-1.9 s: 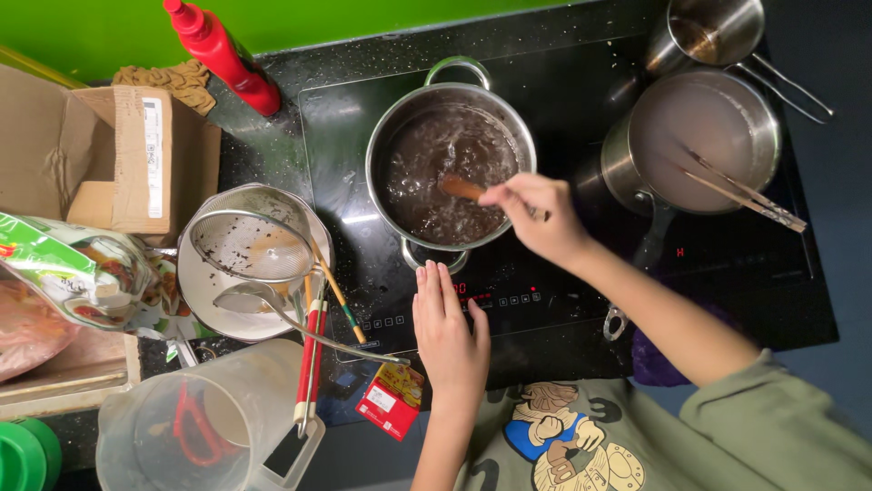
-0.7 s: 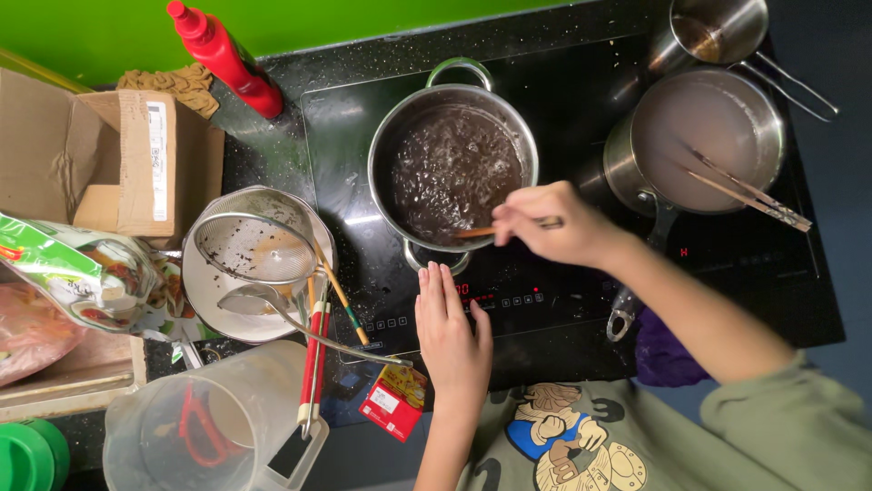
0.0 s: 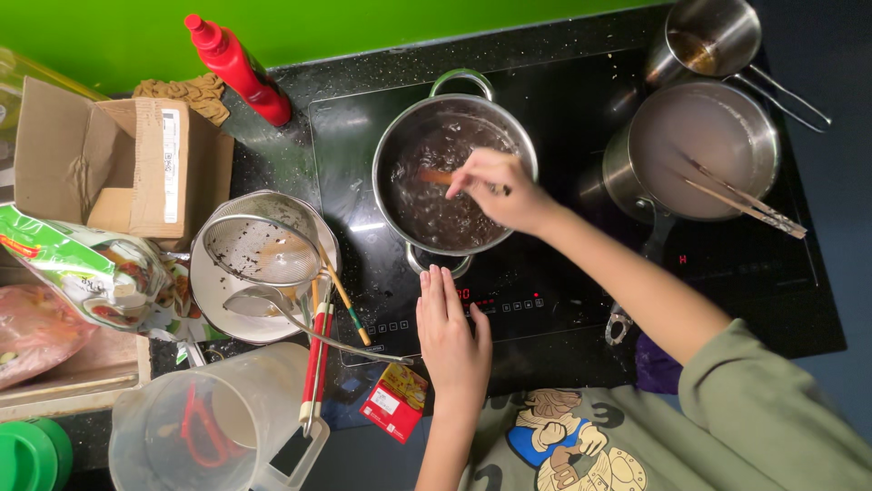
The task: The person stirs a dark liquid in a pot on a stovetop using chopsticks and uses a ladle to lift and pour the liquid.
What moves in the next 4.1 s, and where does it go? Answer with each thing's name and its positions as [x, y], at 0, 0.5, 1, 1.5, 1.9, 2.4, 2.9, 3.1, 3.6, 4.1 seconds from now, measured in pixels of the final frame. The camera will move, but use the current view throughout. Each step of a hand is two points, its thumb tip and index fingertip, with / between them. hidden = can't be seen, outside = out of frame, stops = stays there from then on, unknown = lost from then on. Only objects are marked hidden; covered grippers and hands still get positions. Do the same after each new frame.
pair of brown wooden chopsticks: [463, 183] [542, 191] [523, 197] [572, 219] [560, 249] [562, 248] [562, 249] [560, 250] [555, 252] [571, 249]
right hand: [458, 183]/[453, 193] [527, 171]/[529, 194] [523, 193]/[522, 201] [598, 198]/[575, 220] [583, 237]/[566, 249] [584, 235]/[567, 250] [585, 237]/[569, 250] [584, 239]/[568, 252] [579, 242]/[562, 253] [602, 237]/[581, 246]

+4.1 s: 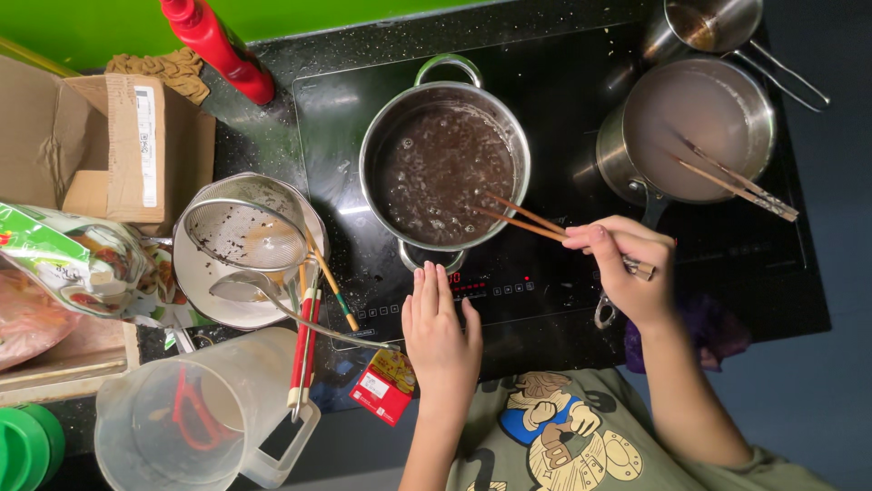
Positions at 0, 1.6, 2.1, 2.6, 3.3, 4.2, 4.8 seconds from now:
right hand: [596, 223]/[574, 233] [580, 234]/[566, 239] stops

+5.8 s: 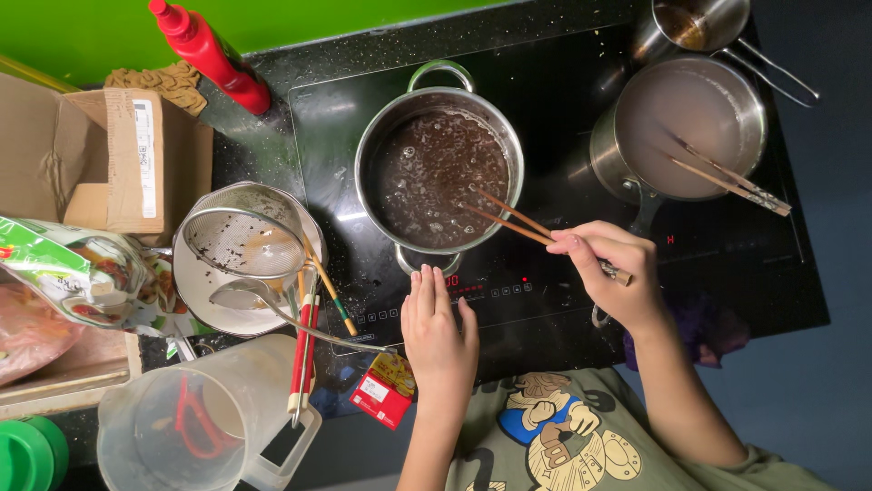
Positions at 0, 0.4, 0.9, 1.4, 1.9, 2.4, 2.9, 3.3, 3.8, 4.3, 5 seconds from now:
pair of brown wooden chopsticks: [549, 239] [548, 245] [483, 241] [483, 241] [483, 241] [483, 241] [483, 241] [483, 241] [483, 241] [483, 239] [486, 247]
left hand: [459, 300]/[431, 269] [460, 300]/[434, 266] [486, 318]/[463, 276] [502, 321]/[512, 273] [533, 293]/[530, 250] [487, 330]/[500, 286] [434, 423]/[442, 342] [412, 426]/[432, 355] [455, 335]/[453, 305] [466, 303]/[434, 271] [457, 297]/[432, 265]
right hand: [568, 237]/[557, 242] [555, 249]/[550, 241] [571, 282]/[580, 245] [727, 297]/[686, 239] [726, 248]/[670, 202] [696, 247]/[647, 211] [622, 301]/[582, 255] [575, 317]/[556, 275] [512, 306]/[527, 261] [487, 279]/[498, 241] [490, 273]/[498, 251]

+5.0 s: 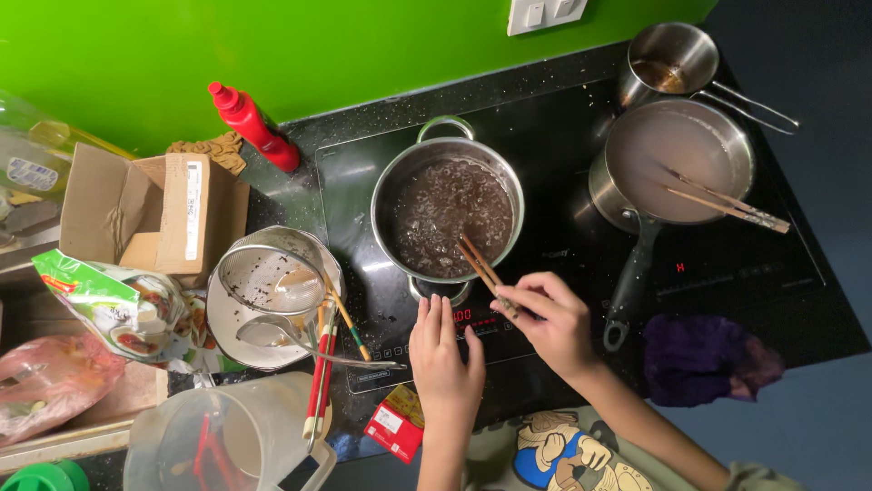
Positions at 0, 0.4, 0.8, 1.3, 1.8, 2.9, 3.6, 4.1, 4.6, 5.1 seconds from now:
pair of brown wooden chopsticks: [489, 277] [501, 255] [501, 257] [509, 278] [506, 269] [516, 266] [525, 264] [533, 263] [531, 263] [442, 267]
right hand: [496, 304]/[502, 283] [520, 256]/[519, 247] [506, 250]/[509, 244] [510, 275]/[504, 270] [518, 267]/[508, 262] [533, 267]/[522, 264] [552, 260]/[536, 263] [563, 257]/[546, 260] [564, 256]/[545, 261] [453, 285]/[448, 278]

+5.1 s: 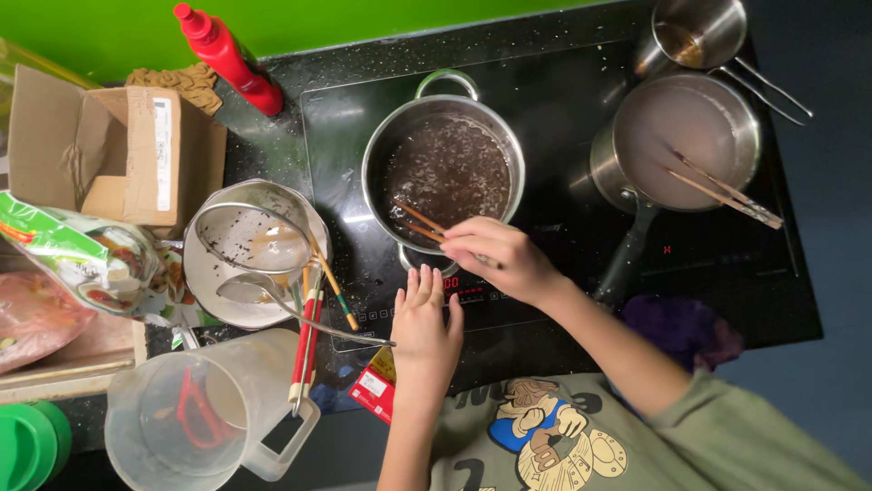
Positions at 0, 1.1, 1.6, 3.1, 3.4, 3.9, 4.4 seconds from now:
pair of brown wooden chopsticks: [447, 239] [444, 219] [499, 159] [543, 195] [499, 222] [478, 216] [464, 218]
right hand: [456, 257]/[451, 249] [442, 234]/[440, 219] [496, 156]/[499, 159] [544, 180]/[539, 192] [505, 215]/[501, 222] [497, 199]/[485, 216] [468, 218]/[466, 218]

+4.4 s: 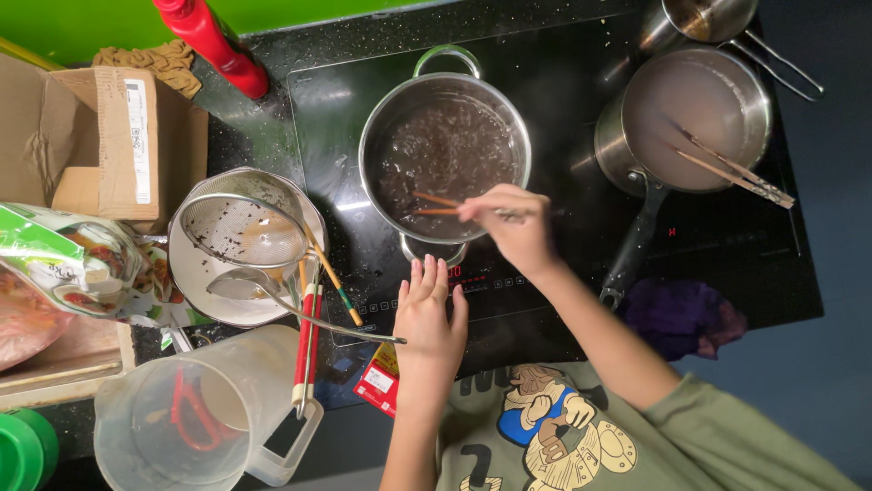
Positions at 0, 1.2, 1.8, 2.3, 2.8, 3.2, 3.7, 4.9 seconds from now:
pair of brown wooden chopsticks: [467, 209] [529, 226] [531, 214] [530, 212] [507, 210] [520, 196] [509, 212] [495, 170]
right hand: [471, 209]/[469, 209] [580, 215]/[548, 223] [555, 214]/[545, 213] [525, 206]/[521, 205] [512, 207]/[506, 204] [518, 194]/[514, 192] [508, 208]/[504, 207] [484, 170]/[479, 160]

